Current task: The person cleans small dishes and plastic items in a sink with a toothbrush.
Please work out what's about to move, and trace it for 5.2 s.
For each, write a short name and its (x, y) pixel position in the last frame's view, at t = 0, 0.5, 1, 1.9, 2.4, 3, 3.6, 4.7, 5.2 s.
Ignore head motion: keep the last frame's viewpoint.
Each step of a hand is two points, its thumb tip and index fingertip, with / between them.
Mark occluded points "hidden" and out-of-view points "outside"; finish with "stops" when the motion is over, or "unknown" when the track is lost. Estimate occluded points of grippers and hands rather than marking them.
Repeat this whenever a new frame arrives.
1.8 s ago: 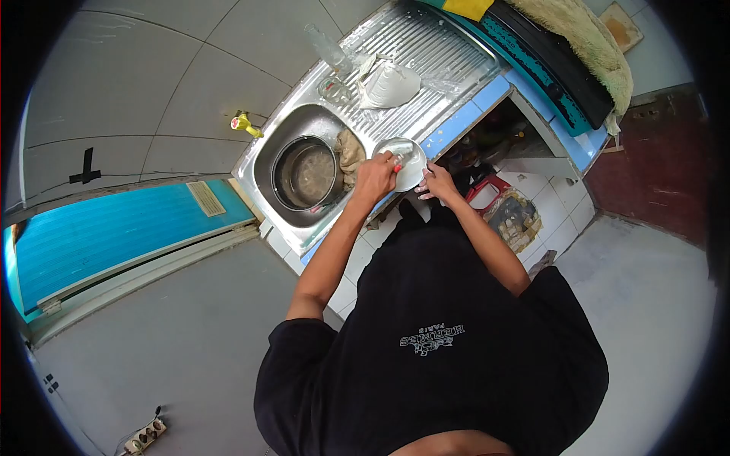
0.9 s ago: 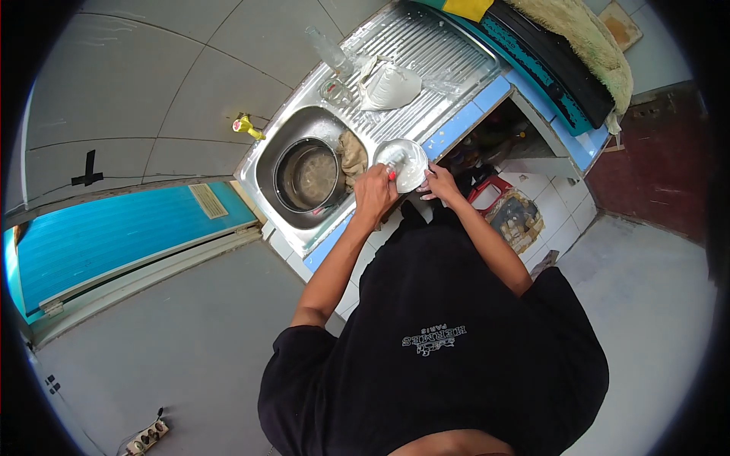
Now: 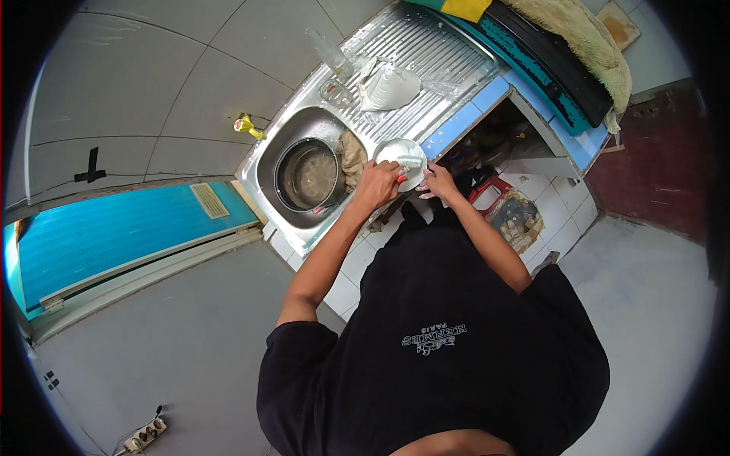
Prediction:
paintbrush with red-tipped handle: (405, 171) (394, 164) (380, 153) (403, 166) (397, 158) (405, 159) (390, 160) (394, 166) (398, 174)
left hand: (399, 178)/(405, 170) (385, 173)/(387, 166) (382, 155)/(379, 155) (398, 175)/(402, 167) (394, 168)/(396, 161) (399, 166)/(399, 161) (388, 170)/(386, 166) (389, 176)/(391, 170) (398, 185)/(396, 182)

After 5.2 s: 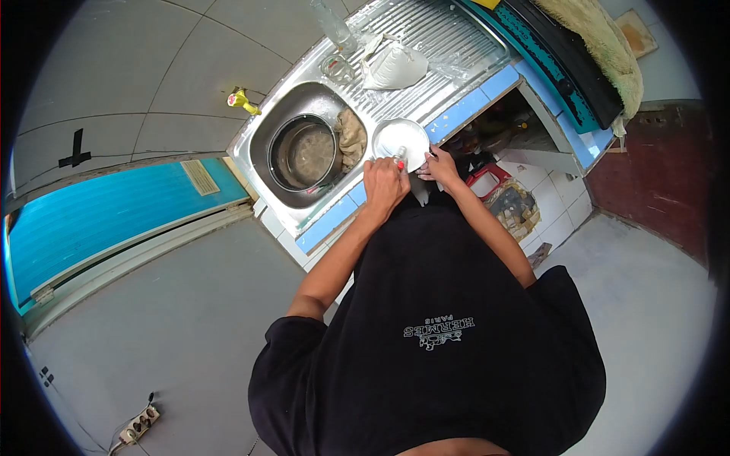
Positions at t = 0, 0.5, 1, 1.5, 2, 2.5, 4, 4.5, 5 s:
paintbrush with red-tipped handle: (401, 157) (403, 144) (394, 145) (400, 159) (398, 142) (390, 151) (357, 168) (362, 166) (366, 167)
clear glass mug with red fruit print: (338, 70) (338, 70) (338, 70) (338, 70) (338, 70) (338, 70) (337, 73) (389, 100) (405, 125)
left hand: (401, 169)/(399, 165) (396, 152)/(398, 146) (385, 152)/(388, 145) (387, 165)/(396, 160) (401, 148)/(394, 146) (382, 161)/(384, 155) (353, 173)/(352, 169) (355, 170)/(360, 173) (358, 167)/(363, 173)
right hand: (424, 153)/(426, 142) (424, 153)/(425, 142) (426, 153)/(425, 143) (426, 154)/(426, 143) (426, 154)/(425, 144) (426, 155)/(423, 145) (349, 83)/(348, 87) (412, 112)/(407, 114) (435, 134)/(429, 131)

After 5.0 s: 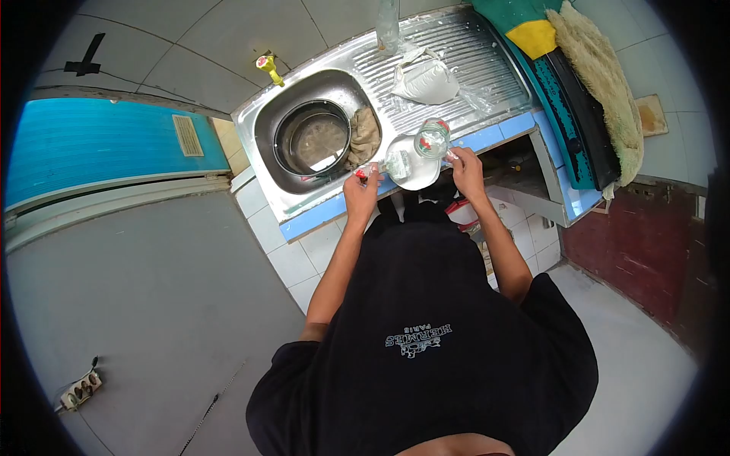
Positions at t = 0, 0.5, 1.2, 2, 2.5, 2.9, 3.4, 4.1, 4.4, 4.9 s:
paintbrush with red-tipped handle: (383, 169) (384, 169) (383, 172) (385, 173) (383, 171) (385, 170) (397, 162) (433, 170) (423, 174) (416, 153)
clear glass mug with red fruit print: (432, 139) (431, 142) (431, 142) (400, 96) (407, 114) stops
left hand: (377, 166)/(378, 174) (378, 167)/(381, 172) (377, 169)/(379, 172) (378, 172)/(379, 177) (377, 169)/(379, 176) (382, 169)/(382, 176) (399, 167)/(393, 163) (429, 180)/(434, 171) (411, 188)/(417, 180) (421, 156)/(409, 156)
right hand: (455, 156)/(451, 152) (456, 159)/(450, 153) (457, 158)/(451, 151) (414, 110)/(409, 113) (423, 122)/(420, 125) (420, 124)/(416, 128) (425, 131)/(427, 123) (438, 157)/(438, 149) stops

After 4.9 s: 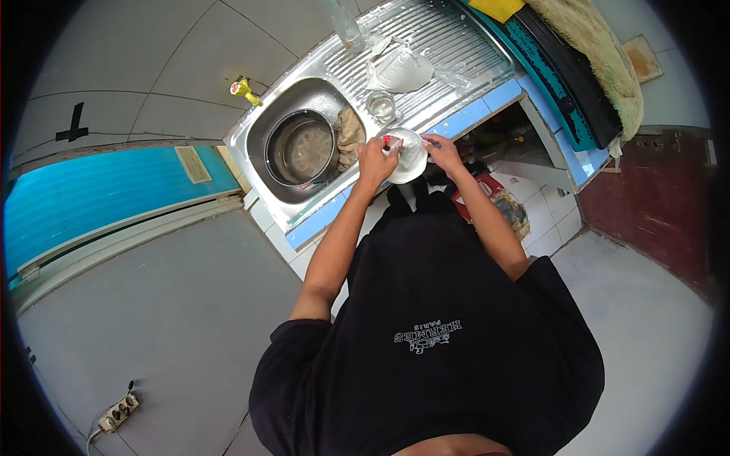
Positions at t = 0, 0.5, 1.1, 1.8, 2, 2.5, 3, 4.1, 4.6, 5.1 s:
paintbrush with red-tipped handle: (396, 145) (384, 148) (407, 170) (400, 152) (408, 162) (387, 163) (395, 145) (401, 164) (394, 163) (393, 139)
left hand: (401, 147)/(390, 149) (381, 159)/(376, 151) (402, 177)/(403, 169) (393, 162)/(396, 150) (399, 170)/(410, 159) (381, 172)/(390, 167) (397, 140)/(390, 142) (392, 171)/(401, 162) (386, 165)/(389, 158) (386, 147)/(386, 138)

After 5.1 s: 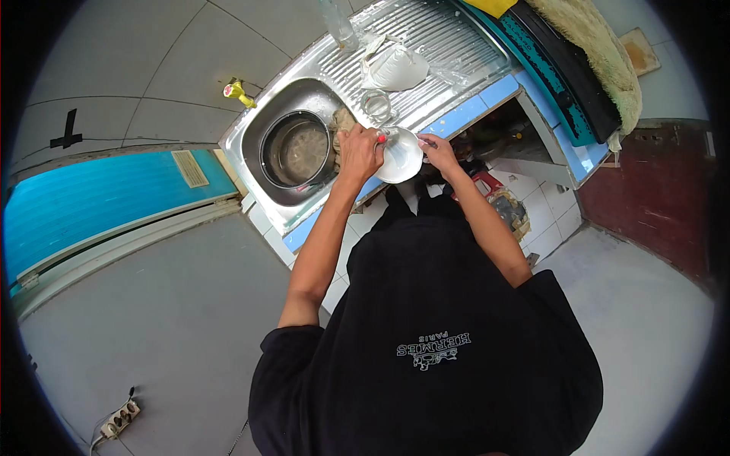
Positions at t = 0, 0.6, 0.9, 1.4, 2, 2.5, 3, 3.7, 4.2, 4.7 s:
paintbrush with red-tipped handle: (389, 138) (396, 163) (383, 153) (373, 163) (354, 164) stops
clear glass mug with red fruit print: (376, 106) (376, 106) (376, 106) (376, 106) (378, 107) (394, 108) (396, 123) (392, 124) (373, 93) (336, 61)
left hand: (381, 146)/(382, 137) (392, 169)/(390, 165) (380, 158)/(375, 156) (371, 169)/(368, 162) (338, 166)/(343, 168) (337, 168)/(344, 174) (342, 160)/(348, 167) stops
right hand: (419, 141)/(417, 136) (418, 142)/(416, 136) (418, 142)/(416, 137) (411, 124)/(412, 118) (392, 114)/(392, 117) (412, 120)/(413, 117) (422, 136)/(420, 128) (422, 133)/(418, 125) (392, 104)/(393, 104) (346, 73)/(346, 77)

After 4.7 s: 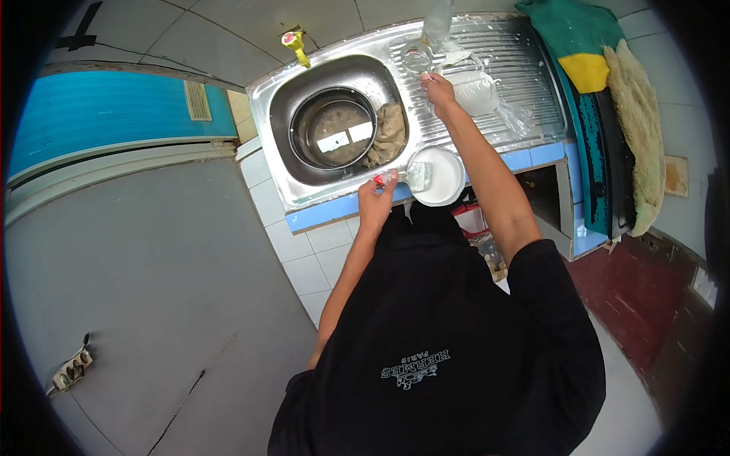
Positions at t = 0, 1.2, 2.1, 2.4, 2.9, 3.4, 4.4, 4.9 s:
paintbrush with red-tipped handle: (403, 177) (434, 175) (448, 200) (440, 186) (438, 164) (445, 196) (435, 175) (450, 190)
left hand: (396, 173)/(392, 181) (432, 188)/(432, 175) (437, 210)/(447, 203) (437, 189)/(435, 184) (435, 169)/(434, 162) (439, 203)/(443, 194) (430, 181)/(432, 175) (440, 194)/(454, 188)
right hand: (420, 74)/(417, 77) (466, 162)/(474, 150) (463, 179)/(462, 170) stops

